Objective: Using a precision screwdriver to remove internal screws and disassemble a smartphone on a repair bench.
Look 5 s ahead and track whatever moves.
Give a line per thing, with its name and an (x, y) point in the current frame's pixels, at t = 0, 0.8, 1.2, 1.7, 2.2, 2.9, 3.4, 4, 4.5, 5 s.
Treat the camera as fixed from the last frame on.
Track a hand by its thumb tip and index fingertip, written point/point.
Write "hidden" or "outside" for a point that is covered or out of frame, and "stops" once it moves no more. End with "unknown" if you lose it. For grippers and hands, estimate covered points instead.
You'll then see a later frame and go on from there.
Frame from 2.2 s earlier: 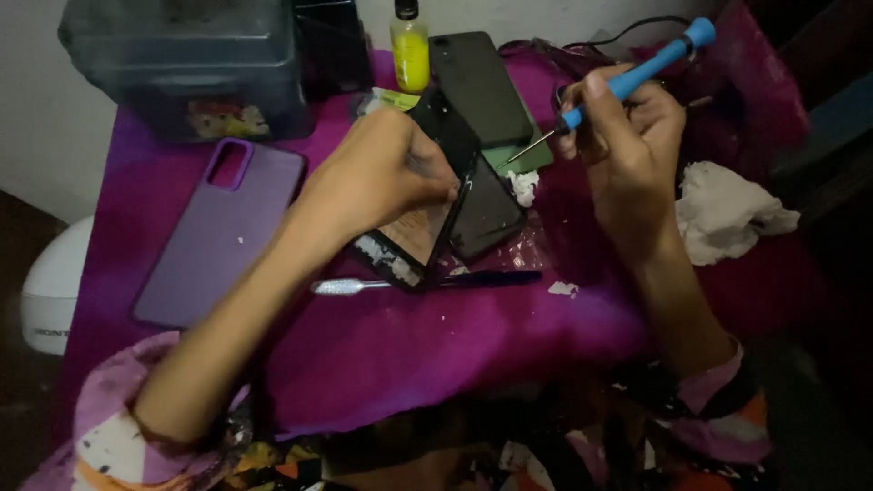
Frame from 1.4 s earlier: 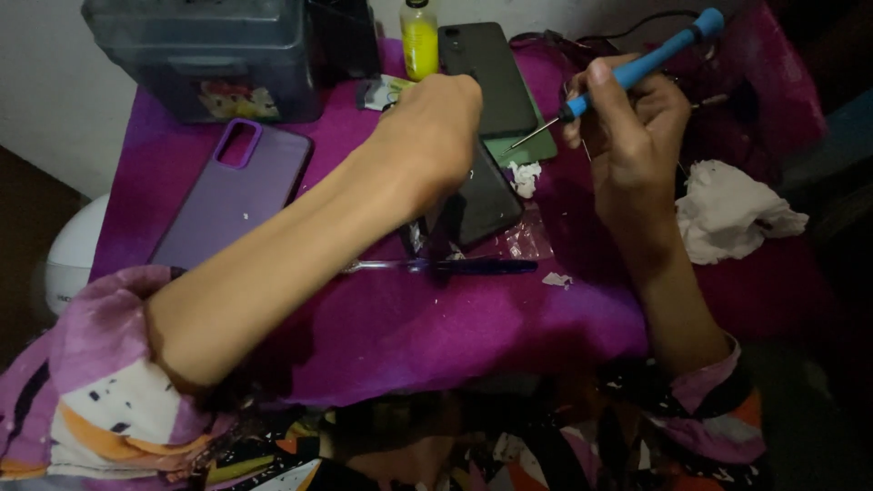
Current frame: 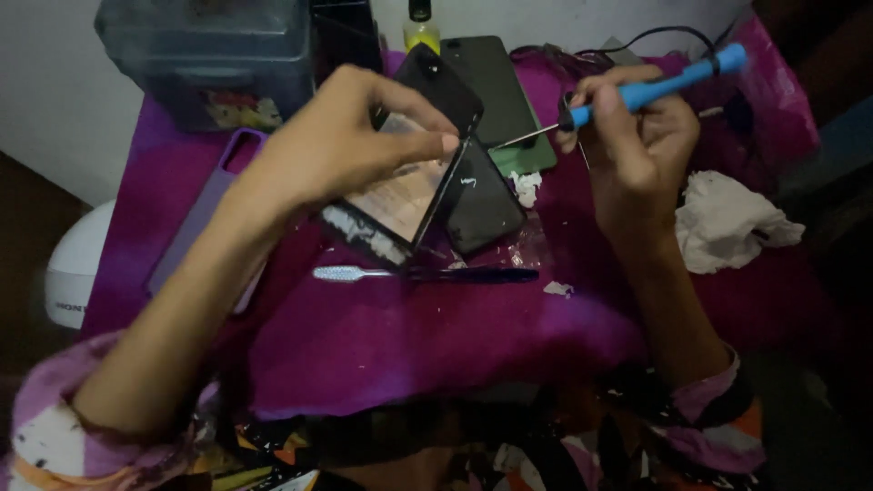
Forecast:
blue precision screwdriver: (622, 100) (575, 130) (571, 135) (581, 131) (586, 134) (576, 134) (573, 137) (574, 144) (579, 146) (572, 143)
opened smartphone with exposed battery: (402, 161) (408, 172) (407, 174) (419, 187) (416, 195) (419, 192) (417, 202) stops
left hand: (458, 143)/(457, 147) (438, 148)/(442, 164) (438, 161)/(439, 173) (451, 179)/(452, 192) (454, 191)/(446, 205) (456, 196)/(448, 203) (455, 201)/(448, 211) (456, 204)/(451, 210) stops
right hand: (596, 92)/(586, 100) (534, 131)/(538, 124) (528, 138)/(530, 132) (543, 126)/(545, 129) (539, 130)/(540, 139) (528, 139)/(529, 136) (528, 145)/(527, 138) (530, 150)/(528, 145) (523, 158)/(523, 157) (524, 153)/(519, 155)

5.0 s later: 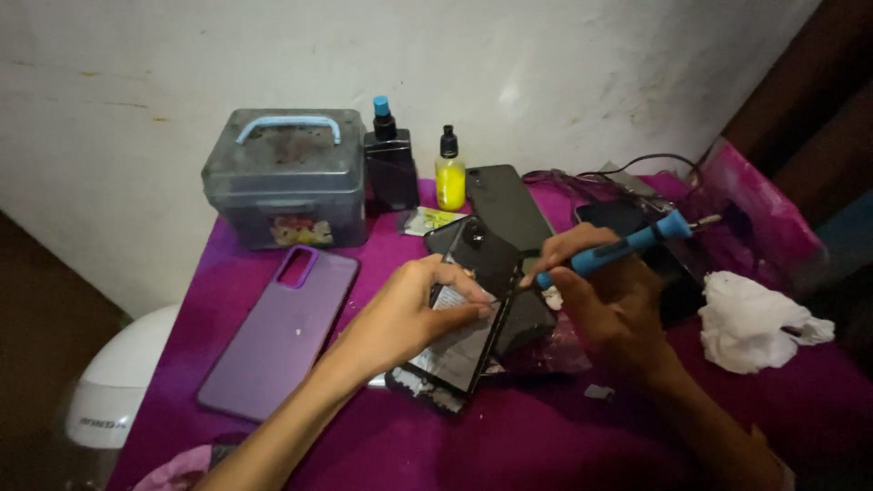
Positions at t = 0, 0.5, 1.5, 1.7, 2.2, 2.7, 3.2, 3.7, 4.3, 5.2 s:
blue precision screwdriver: (596, 256) (593, 261) (587, 256) (595, 252) (654, 232) (668, 258) (660, 262) (660, 264) (646, 266) (627, 274)
opened smartphone with exposed battery: (457, 315) (458, 318) (462, 309) (459, 308) (466, 340) (460, 344) (460, 348) (456, 355) (454, 358) (444, 366)
left hand: (494, 310)/(490, 311) (492, 309)/(486, 315) (491, 307)/(485, 308) (492, 306)/(487, 305) (500, 325)/(507, 277) (495, 306)/(479, 322) (496, 309)/(477, 326) (495, 321)/(500, 326) (493, 323)/(503, 315) (493, 313)/(480, 346)
right hand: (554, 265)/(550, 267) (552, 271)/(549, 271) (543, 265)/(543, 262) (559, 254)/(560, 256) (629, 220)/(626, 222) (629, 245)/(629, 247) (615, 249)/(616, 248) (614, 262)/(617, 251) (596, 266)/(598, 255) (564, 275)/(582, 267)

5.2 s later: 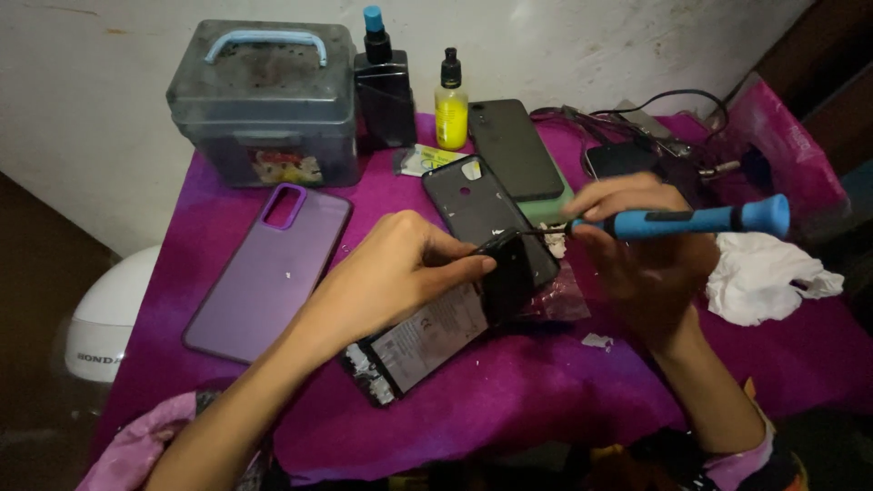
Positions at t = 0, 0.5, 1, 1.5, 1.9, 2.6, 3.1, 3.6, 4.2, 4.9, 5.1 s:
blue precision screwdriver: (649, 224) (649, 207) (640, 215) (648, 204) (642, 232) (645, 237) (647, 236) (650, 232) (600, 185) (582, 203) (583, 196)
opened smartphone with exposed battery: (439, 318) (443, 312) (441, 313) (442, 315) (443, 318) (443, 319) (442, 319) (443, 320) (394, 264) stops
left hand: (495, 264)/(478, 298) (489, 250)/(442, 294) (488, 251)/(453, 297) (492, 255)/(472, 295) (492, 256)/(450, 299) (489, 257)/(463, 301) (489, 259)/(479, 290) (488, 260)/(465, 299) (434, 212)/(397, 239) (431, 221)/(417, 204) (432, 223)/(417, 206)
right hand: (577, 224)/(598, 215) (638, 220)/(629, 159) (709, 211)/(627, 165) (713, 187)/(637, 164) (672, 252)/(656, 165) (615, 250)/(631, 220) (731, 238)/(627, 232) (583, 246)/(608, 225) (600, 212)/(608, 176) (538, 207)/(577, 186) (543, 217)/(563, 154)

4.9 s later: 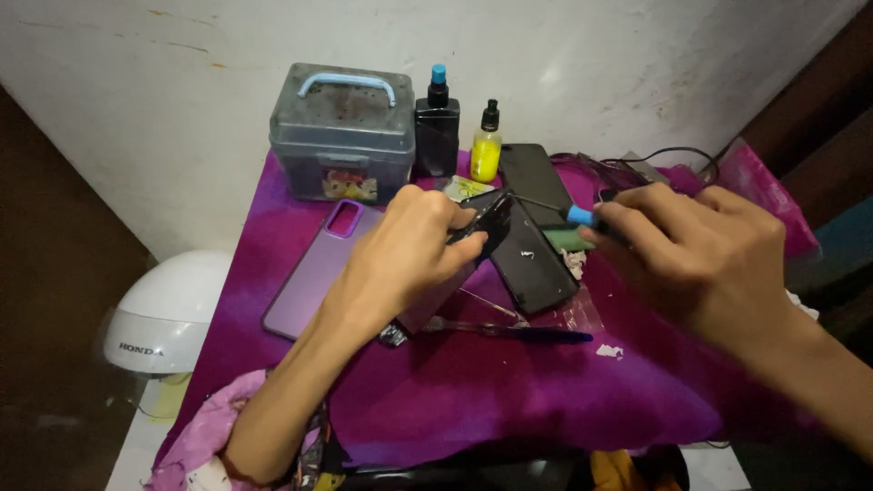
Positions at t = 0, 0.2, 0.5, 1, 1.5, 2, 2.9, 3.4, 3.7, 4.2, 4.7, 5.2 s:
left hand: (480, 236)/(466, 223) (481, 238)/(465, 224) (483, 242)/(463, 244) (486, 245)/(460, 254) (489, 248)/(477, 233) (493, 247)/(475, 246) (496, 248)/(478, 245) (495, 247)/(476, 248) (497, 250)/(478, 257) (495, 253)/(469, 260) (495, 254)/(483, 245) (496, 253)/(480, 244)
right hand: (576, 228)/(607, 214) (577, 237)/(596, 189) (577, 227)/(602, 214) (582, 224)/(601, 216) (581, 227)/(600, 216) (593, 217)/(604, 211) (579, 247)/(603, 206) (581, 232)/(601, 218) (592, 239)/(605, 224) (583, 244)/(603, 230) (593, 234)/(603, 227) (585, 244)/(605, 227)

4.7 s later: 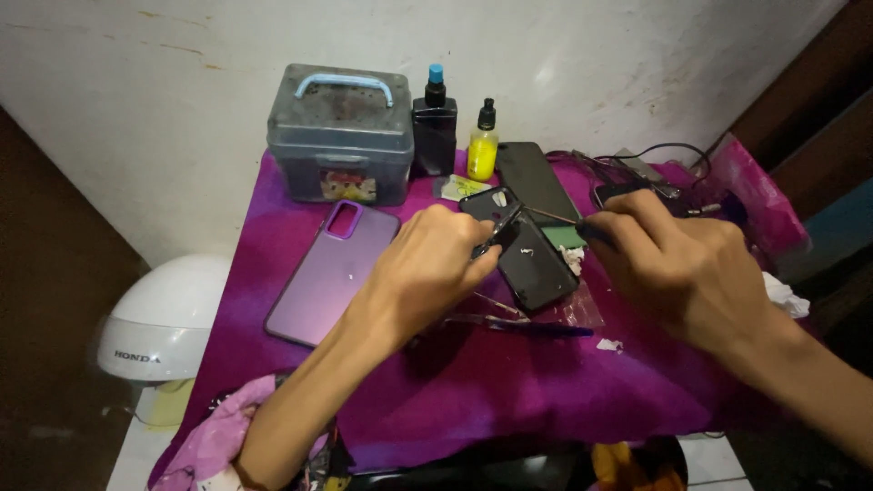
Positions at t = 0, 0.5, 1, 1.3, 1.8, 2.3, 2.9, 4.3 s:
blue precision screwdriver: (612, 235) (610, 237) (611, 238) (607, 238) (608, 239) (608, 240) (610, 240) (664, 194)
left hand: (495, 252)/(482, 243) (496, 250)/(480, 242) (498, 251)/(479, 255) (496, 251)/(479, 250) (494, 253)/(468, 262) (494, 254)/(466, 262) (495, 252)/(467, 264) (511, 239)/(497, 248)
right hand: (592, 229)/(601, 222) (584, 239)/(603, 222) (583, 251)/(603, 221) (594, 229)/(602, 225) (582, 237)/(599, 225) (586, 239)/(598, 220) (580, 249)/(596, 222) (678, 201)/(645, 148)

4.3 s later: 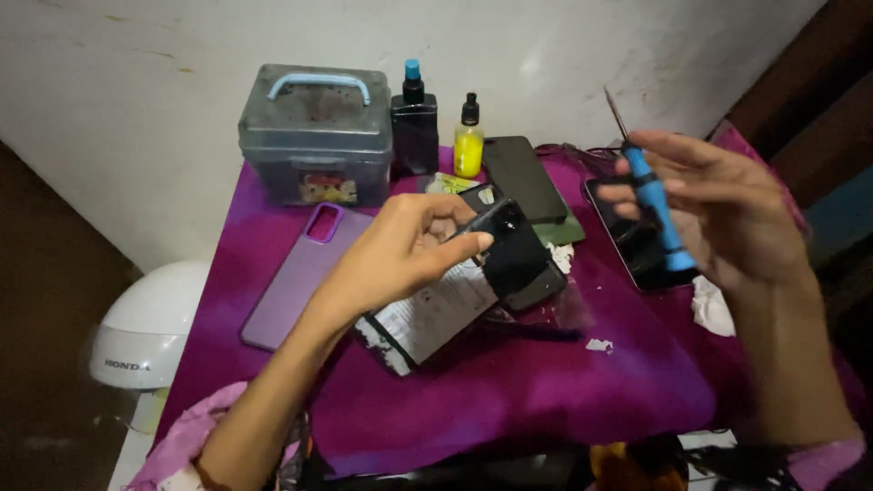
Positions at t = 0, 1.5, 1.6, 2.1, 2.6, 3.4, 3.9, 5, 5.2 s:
blue precision screwdriver: (649, 187) (624, 239) (622, 240) (618, 251) (621, 247) (611, 253) (616, 256) (675, 202) (589, 221)
opened smartphone with exposed battery: (452, 286) (443, 297) (444, 297) (446, 300) (451, 302) (446, 297) (447, 297) (439, 259) (420, 212)
left hand: (488, 239)/(476, 249) (489, 266)/(475, 271) (490, 267)/(473, 270) (482, 269)/(481, 254) (495, 269)/(479, 279) (493, 263)/(458, 278) (492, 265)/(469, 280) (463, 207)/(459, 227) (404, 152)/(404, 170)
right hand: (663, 195)/(629, 139) (575, 239)/(576, 231) (572, 242)/(577, 233) (555, 241)/(563, 244) (549, 251)/(570, 238) (554, 245)/(577, 238) (549, 242)/(585, 243) (612, 189)/(613, 194) (540, 237)/(543, 240)

